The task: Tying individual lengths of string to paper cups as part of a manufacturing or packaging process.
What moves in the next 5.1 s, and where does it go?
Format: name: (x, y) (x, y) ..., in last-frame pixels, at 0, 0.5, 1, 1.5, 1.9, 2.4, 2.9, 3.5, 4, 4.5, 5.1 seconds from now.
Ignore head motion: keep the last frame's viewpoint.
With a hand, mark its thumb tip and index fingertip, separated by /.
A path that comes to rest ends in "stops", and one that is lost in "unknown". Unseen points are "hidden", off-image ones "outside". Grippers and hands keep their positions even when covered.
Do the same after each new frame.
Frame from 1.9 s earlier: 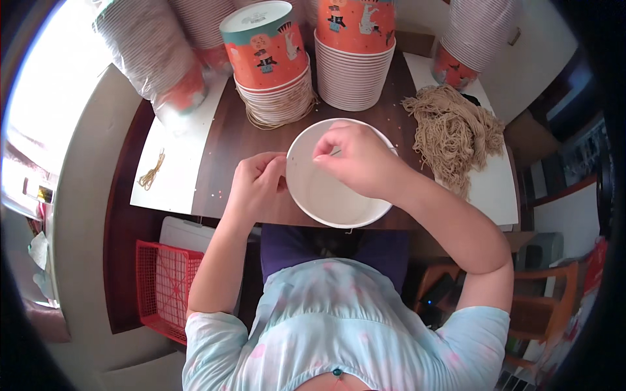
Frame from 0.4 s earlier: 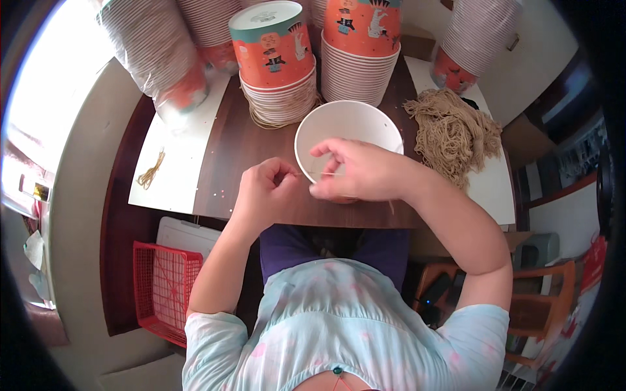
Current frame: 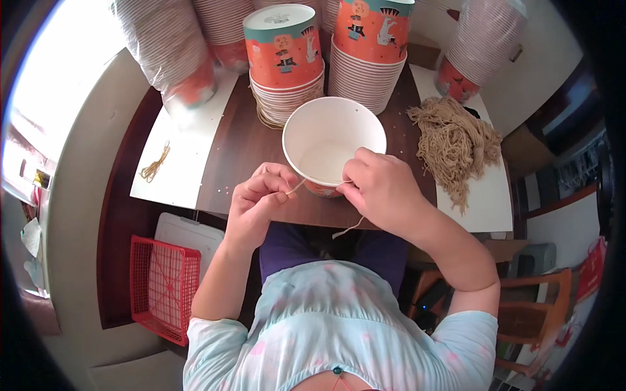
orange and teal paper cup: (333, 146) (330, 146) (329, 151) (327, 147) (325, 151) (320, 156) (290, 152) (286, 153) (288, 153) (278, 151) (277, 151)
length of tan string: (333, 188) (319, 187) (316, 204) (310, 192) (309, 205) (302, 202) (297, 209) (301, 203) (301, 200) (294, 206) (291, 200)
left hand: (282, 196)/(290, 195) (275, 214)/(277, 192) (302, 205)/(296, 183) (312, 208)/(292, 175) (317, 218)/(288, 180) (301, 208)/(283, 187) (292, 207)/(280, 198) (293, 211)/(288, 206) (300, 209)/(295, 203) (286, 214)/(288, 213) (294, 208)/(292, 209)
right hand: (344, 191)/(351, 180) (337, 193)/(346, 190) (320, 233)/(323, 228) (305, 201)/(319, 190) (319, 206)/(323, 201) (321, 208)/(319, 203) (307, 206)/(296, 202) (313, 199)/(303, 198) (313, 199)/(306, 197) (304, 203)/(303, 202) (300, 189)/(291, 196)

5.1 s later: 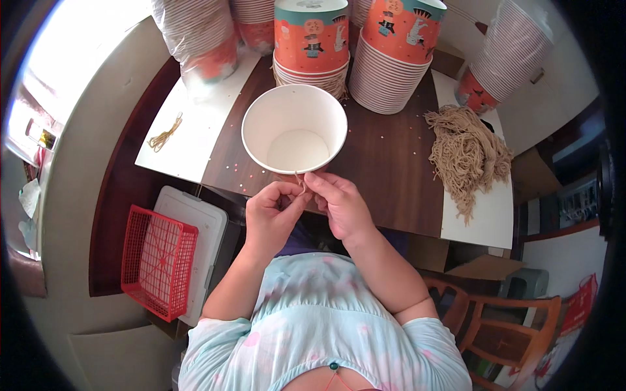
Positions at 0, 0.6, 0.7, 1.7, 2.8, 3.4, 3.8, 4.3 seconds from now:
orange and teal paper cup: (294, 133) (289, 131) (288, 131) (288, 131) (318, 129) (320, 130) stops
length of tan string: (301, 184) (296, 181) (294, 178) (299, 178) (315, 178) (320, 180) stops
left hand: (304, 193)/(301, 194) (298, 190)/(295, 178) (295, 187)/(294, 178) (299, 182)/(302, 185) (310, 179)/(314, 183) (314, 180)/(317, 181) stops
right hand: (313, 174)/(302, 180) (309, 179)/(300, 181) (309, 176)/(298, 178) (317, 189)/(317, 176) (323, 191)/(326, 185) (332, 190)/(334, 185) stops

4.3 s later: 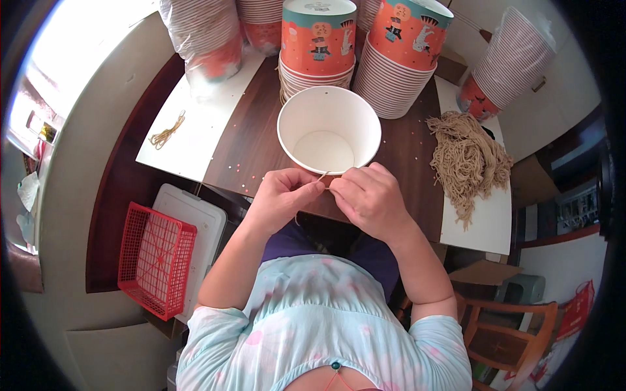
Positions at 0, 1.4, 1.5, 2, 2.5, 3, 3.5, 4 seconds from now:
orange and teal paper cup: (329, 134) (329, 135) (327, 134) (321, 146) (358, 143) (363, 142) (361, 136) (361, 136)
length of tan string: (324, 182) (324, 188) (318, 194) (334, 213) (314, 170) (367, 169) (356, 138) (349, 147)
left hand: (319, 184)/(320, 187) (305, 195)/(309, 203) (302, 206)/(306, 212) (313, 243)/(318, 246) (243, 158)/(243, 170) (329, 133)/(328, 151) (346, 125)/(351, 144) (339, 148)/(341, 155)
right hand: (338, 192)/(340, 190) (341, 188)/(339, 180) (336, 198)/(331, 178) (342, 187)/(342, 180) (407, 183)/(399, 146) (378, 120)/(376, 126) (346, 149)/(335, 121) (352, 154)/(352, 147)

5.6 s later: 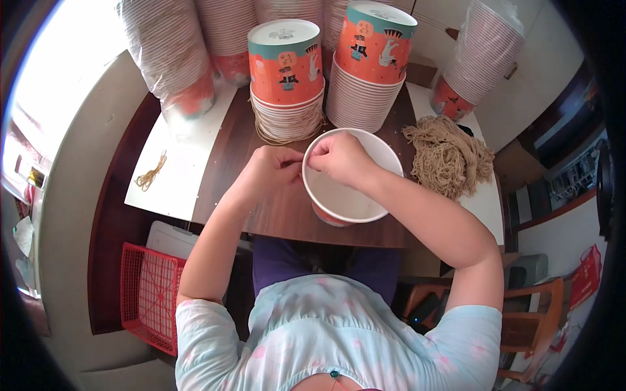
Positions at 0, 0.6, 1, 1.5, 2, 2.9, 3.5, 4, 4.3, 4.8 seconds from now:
orange and teal paper cup: (351, 178) (351, 178) (354, 203) (359, 196) (342, 202) (299, 178) (302, 170) (302, 166) (304, 168) (307, 168)
length of tan string: (311, 159) (305, 198) (314, 207) (326, 200) (343, 217) (296, 200) (293, 200) (294, 188) (292, 204) (275, 178)
left hand: (302, 165)/(307, 162) (285, 205)/(291, 208) (316, 209)/(321, 205) (308, 221)/(309, 223) (302, 245)/(300, 239) (305, 233)/(301, 231) (296, 229)/(296, 225) (299, 219)/(300, 215) (295, 220)/(296, 217) (256, 202)/(263, 207)
right hand: (313, 161)/(316, 165) (350, 230)/(340, 202) (324, 204)/(323, 196) (323, 230)/(328, 224) (325, 256)/(326, 249) (324, 223)/(312, 223) (326, 215)/(317, 213) (318, 218)/(316, 212) (321, 217)/(323, 215) (313, 208)/(314, 207)

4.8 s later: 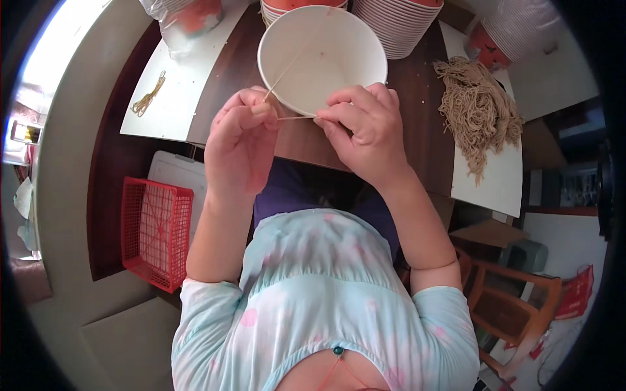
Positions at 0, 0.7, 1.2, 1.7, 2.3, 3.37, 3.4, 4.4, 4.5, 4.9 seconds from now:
orange and teal paper cup: (322, 63) (329, 44) outside outside stops
length of tan string: (279, 81) (278, 128) hidden hidden hidden hidden hidden hidden hidden hidden
orange and teal paper cup: outside outside outside outside outside (400, 97) stops
length of tan string: hidden hidden hidden hidden hidden hidden hidden (549, 64) (538, 92) (495, 141)
left hand: (252, 110)/(259, 115) (203, 90)/(248, 78) outside (335, 83)/(344, 42) outside outside outside (405, 281)/(449, 263) (422, 212)/(458, 162) (398, 208)/(406, 209)
right hand: (326, 125)/(328, 123) (399, 67)/(396, 33) outside outside unknown

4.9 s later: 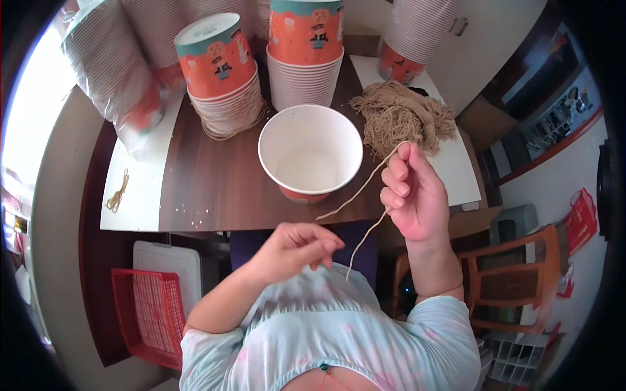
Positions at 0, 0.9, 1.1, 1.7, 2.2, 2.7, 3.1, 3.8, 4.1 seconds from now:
orange and teal paper cup: (310, 152) (310, 152) (310, 152) (310, 152) (310, 152) (310, 152) (306, 153) (321, 175) (321, 177)
length of tan string: (389, 156) (373, 208) (366, 186) (343, 226) (332, 210) (336, 212) (347, 188) (356, 146) (353, 147)
left hand: (331, 242)/(342, 240) (332, 243)/(342, 241) (344, 237)/(352, 228) (308, 242)/(311, 252) (314, 239)/(314, 252) (311, 249)/(312, 252) (274, 139)/(267, 116) (264, 171)/(270, 161) (267, 168)/(272, 160)
right hand: (416, 145)/(404, 155) (400, 163)/(392, 171) (388, 170)/(380, 181) (365, 195)/(365, 194) (319, 246)/(313, 232) (325, 248)/(321, 243) (323, 146)/(326, 146) (286, 162)/(289, 167) (280, 163)/(283, 167)

